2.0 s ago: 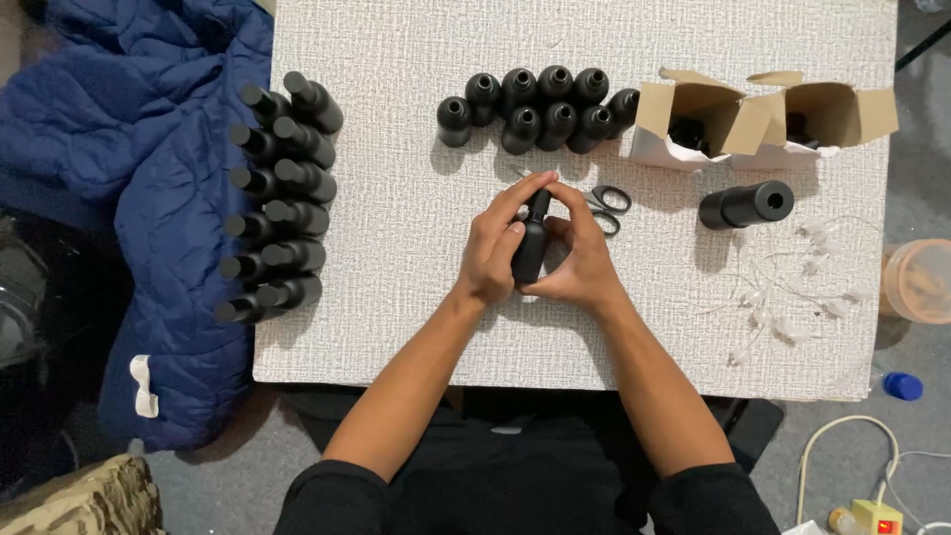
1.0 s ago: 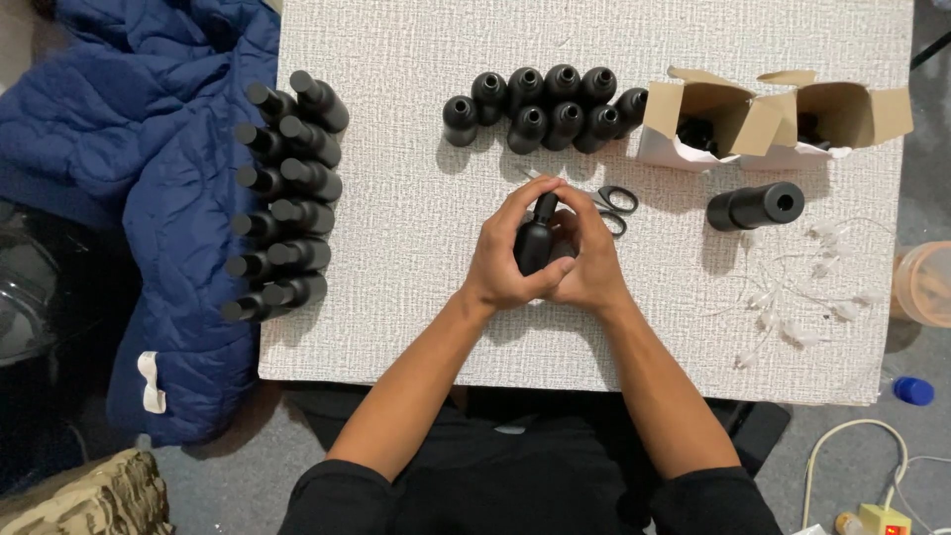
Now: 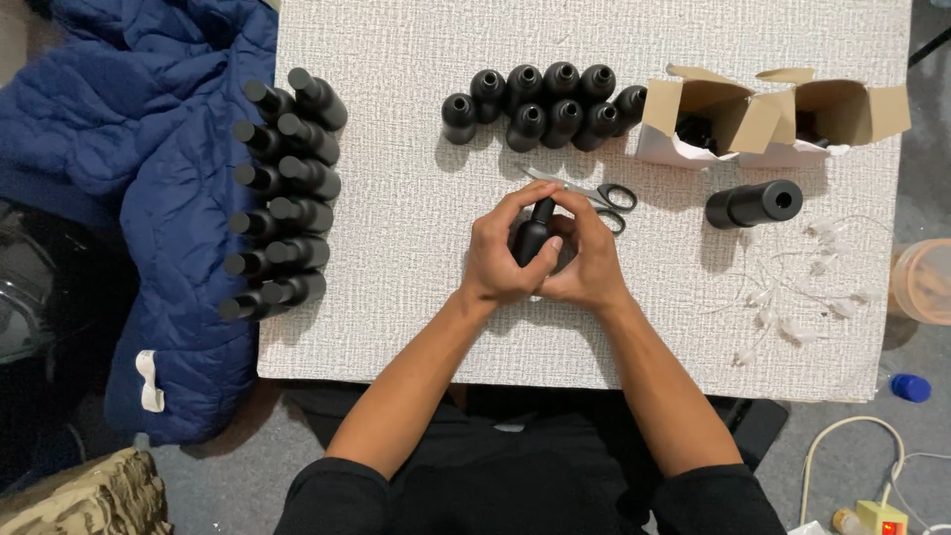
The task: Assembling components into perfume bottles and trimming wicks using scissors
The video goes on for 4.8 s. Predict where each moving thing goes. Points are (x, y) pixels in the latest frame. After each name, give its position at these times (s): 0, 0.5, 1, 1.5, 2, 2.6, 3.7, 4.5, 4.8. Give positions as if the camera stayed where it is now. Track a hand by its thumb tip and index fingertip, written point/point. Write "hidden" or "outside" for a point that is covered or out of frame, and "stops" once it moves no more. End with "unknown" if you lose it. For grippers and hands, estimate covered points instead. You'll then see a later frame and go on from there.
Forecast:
black capped perfume bottle: (533, 235) (539, 221) (522, 205) (529, 199) (541, 203) (541, 224) (543, 218) (536, 203) (545, 207)
left hand: (560, 242)/(556, 187) (560, 229)/(543, 167) (550, 216)/(538, 181) (547, 225)/(508, 170) (543, 225)/(527, 184) (553, 232)/(546, 197) (531, 202)/(551, 191) (548, 224)/(530, 178) (554, 230)/(538, 182)
right hand: (524, 259)/(546, 197) (518, 251)/(555, 180) (528, 246)/(568, 173) (565, 211)/(573, 196) (582, 203)/(581, 182) (589, 210)/(576, 204) (530, 246)/(561, 174) (571, 205)/(573, 191) (590, 204)/(586, 198)

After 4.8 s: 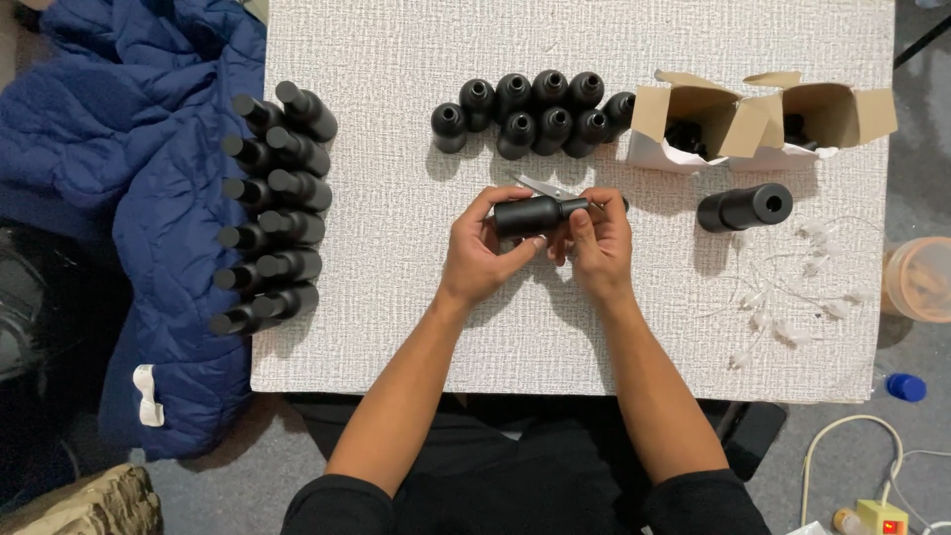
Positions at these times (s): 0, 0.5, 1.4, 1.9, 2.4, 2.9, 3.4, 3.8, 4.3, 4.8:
black capped perfume bottle: (536, 215) (532, 223) (537, 224) (537, 216) (360, 236) (326, 248) (311, 245) (324, 248) stops
black uncapped perfume bottle: (449, 126) (449, 126) (449, 126) (449, 126) (449, 126) (449, 126) (449, 126) (448, 113) (478, 188) (500, 219)
left hand: (545, 238)/(529, 191) (542, 240)/(528, 204) (543, 246)/(537, 201) (455, 214)/(521, 227) (431, 185)/(496, 185) (440, 191)/(498, 184) (447, 187)/(501, 182) (417, 212)/(451, 235) (454, 211)/(446, 198) (509, 238)/(502, 175)
right hand: (581, 211)/(577, 206) (583, 218)/(566, 236) (589, 219)/(561, 220) (555, 222)/(557, 205) (337, 254)/(330, 217) (311, 271)/(302, 239) (304, 268)/(298, 248) (429, 136)/(404, 99) (480, 205)/(457, 157) (528, 254)/(508, 183)

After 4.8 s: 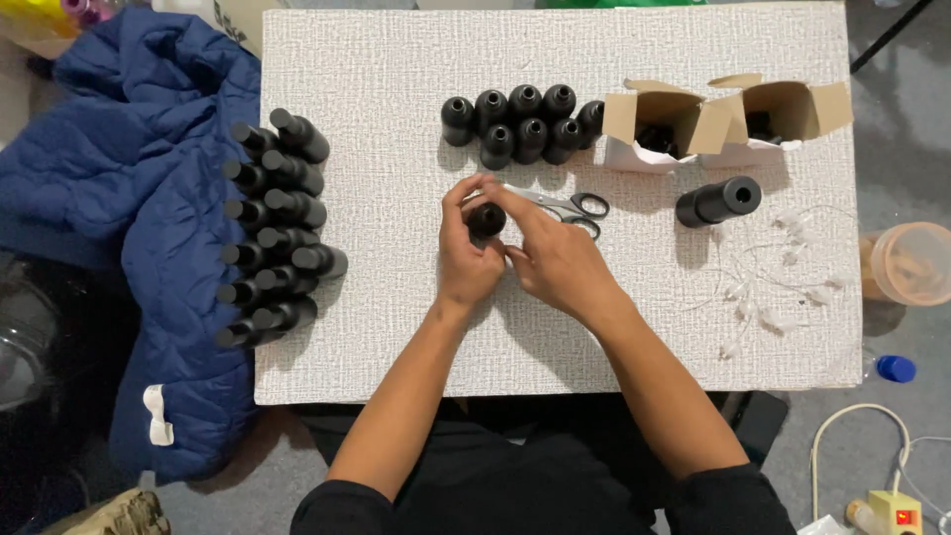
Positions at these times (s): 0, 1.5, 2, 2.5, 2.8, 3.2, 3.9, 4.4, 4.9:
black uncapped perfume bottle: (484, 221) (465, 218) (465, 218) (464, 199) stops
clear spray pump with thin tube: (718, 236) (563, 255) (532, 260) (527, 289) (514, 292) (525, 238) hidden hidden (472, 245)
left hand: (493, 239)/(481, 178) (561, 272)/(556, 224) (515, 261)/(498, 239) (477, 209)/(461, 174) (475, 217)/(459, 197) (534, 236)/(532, 215) (515, 230)/(528, 219) (522, 229)/(521, 227) (501, 219)/(502, 212)
right hand: (511, 252)/(487, 185) (572, 261)/(567, 254) (547, 234)/(554, 222) (541, 223)/(578, 211) (529, 222)/(548, 218) (532, 225)/(551, 226) (573, 207)/(581, 206) (582, 219)/(582, 209) (525, 253)/(538, 236)

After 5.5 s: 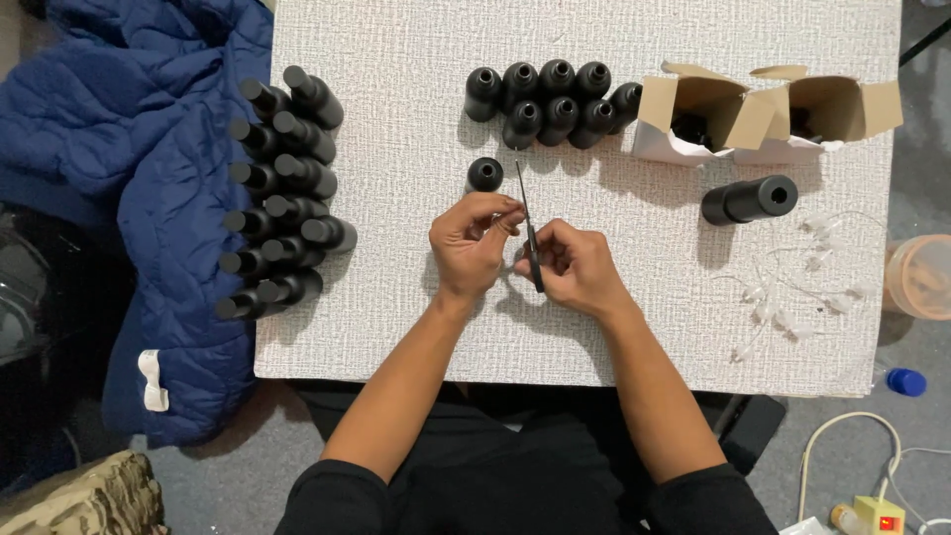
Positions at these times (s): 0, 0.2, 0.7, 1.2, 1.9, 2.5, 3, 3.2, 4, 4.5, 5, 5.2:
black uncapped perfume bottle: (484, 175) (484, 175) (484, 175) (484, 175) (484, 175) (484, 175) (484, 175) (484, 175) (484, 175) (484, 175) (503, 194) (502, 194)
black-handled scissors: (529, 227) (540, 220) (529, 227) (530, 229) (531, 220) (558, 208) (579, 197) (579, 196) (567, 196) stops
clear spray pump with thin tube: hidden hidden hidden (507, 257) (521, 278) (498, 293) (492, 306) (492, 306) (526, 272) (608, 199) (624, 203) (626, 204)
left hand: (524, 210)/(517, 211) (527, 210)/(532, 210) (511, 205)/(507, 191) (514, 204)/(510, 191) (520, 205)/(522, 192) (515, 202)/(517, 190) (518, 201)/(524, 189) (521, 204)/(526, 194) (506, 201)/(506, 201) (508, 193)/(465, 148) (534, 204)/(507, 169) (533, 202)/(505, 169)
right hand: (513, 263)/(531, 253) (519, 255)/(535, 245) (514, 262)/(529, 249) (514, 263)/(527, 251) (518, 256)/(528, 249) (533, 235)/(549, 236) (593, 215)/(599, 213) (594, 212)/(598, 208) (509, 288)/(526, 263) (612, 203)/(615, 192) (618, 195)/(628, 189) (623, 195)/(630, 189)

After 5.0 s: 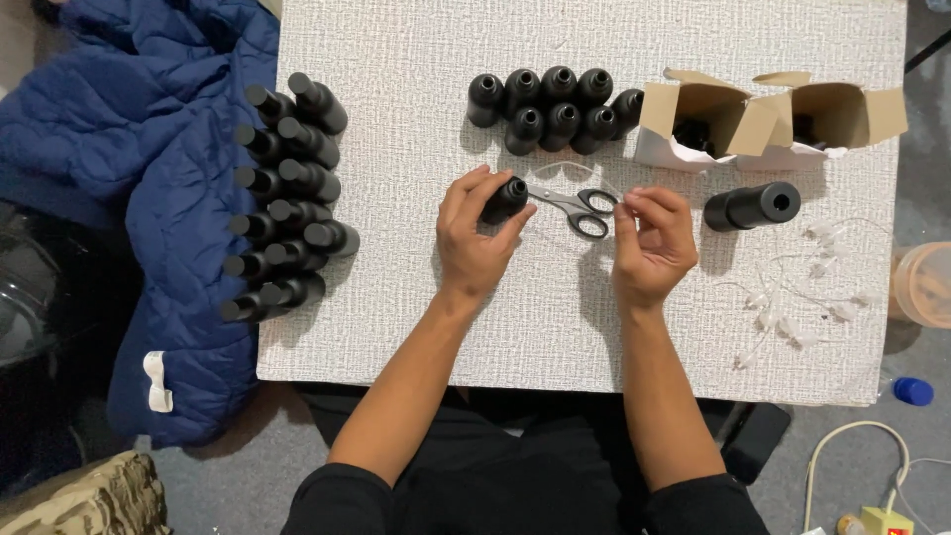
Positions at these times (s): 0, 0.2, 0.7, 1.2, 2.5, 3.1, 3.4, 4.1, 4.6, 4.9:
black uncapped perfume bottle: (504, 201) (502, 201) (506, 206) (518, 215) (530, 229) (527, 232) (526, 233) (523, 235) stops
clear spray pump with thin tube: (624, 210) (626, 211) (620, 207) (623, 197) (573, 216) (565, 223) (560, 223) (560, 237) (552, 222) (547, 217)
left hand: (534, 211)/(507, 176) (533, 208)/(506, 176) (534, 212)/(513, 176) (550, 227)/(521, 174) (557, 240)/(550, 205) (552, 238)/(552, 209) (553, 241)/(551, 213) (560, 246)/(559, 227) (555, 228)/(549, 209) (556, 228)/(549, 210)
right hand: (619, 201)/(628, 196) (623, 202)/(630, 196) (616, 208)/(620, 202) (620, 203)/(636, 192) (572, 219)/(579, 219) (562, 232)/(571, 217) (564, 232)/(562, 232) (545, 237)/(559, 236) (546, 228)/(552, 215) (552, 231)/(555, 209)

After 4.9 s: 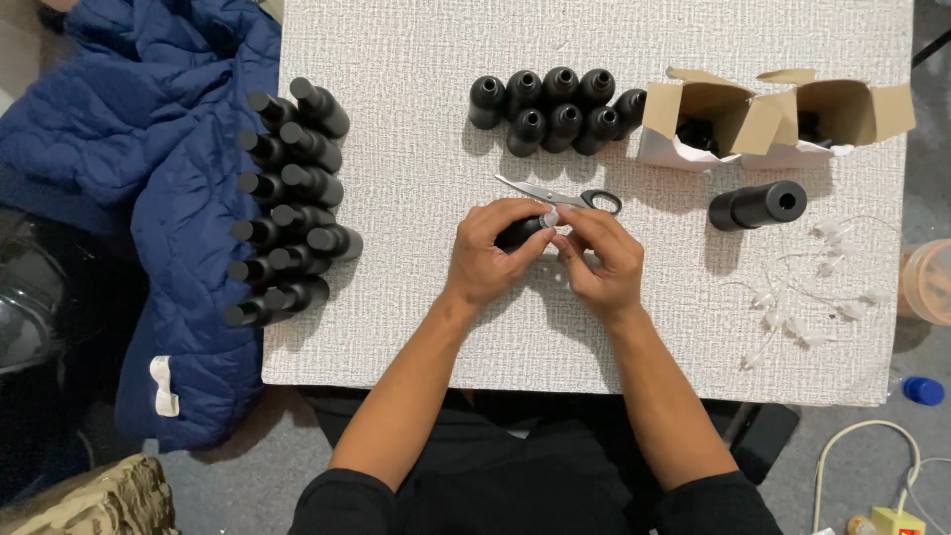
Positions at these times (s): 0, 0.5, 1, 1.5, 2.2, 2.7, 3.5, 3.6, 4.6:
clear spray pump with thin tube: (550, 218) (558, 229) (550, 212) (531, 198) (531, 216) stops
open white cardboard box: (701, 123) (701, 123) (701, 123) (701, 123) (701, 123) (678, 129) (687, 129) (687, 129) (707, 141)
small black bottle collar: hidden hidden hidden hidden hidden hidden hidden (693, 164) (643, 239)
left hand: (559, 230)/(552, 211) (564, 256)/(550, 214) (559, 253)/(546, 201) (527, 221)/(526, 189) (537, 227)/(533, 214) stops
right hand: (555, 233)/(558, 210) (557, 229)/(562, 228) (547, 233)/(562, 201) (536, 234)/(546, 206) (701, 125)/(692, 118) (708, 139)/(688, 145) (703, 131)/(703, 125) (689, 177)/(700, 154) (662, 186)/(670, 172)

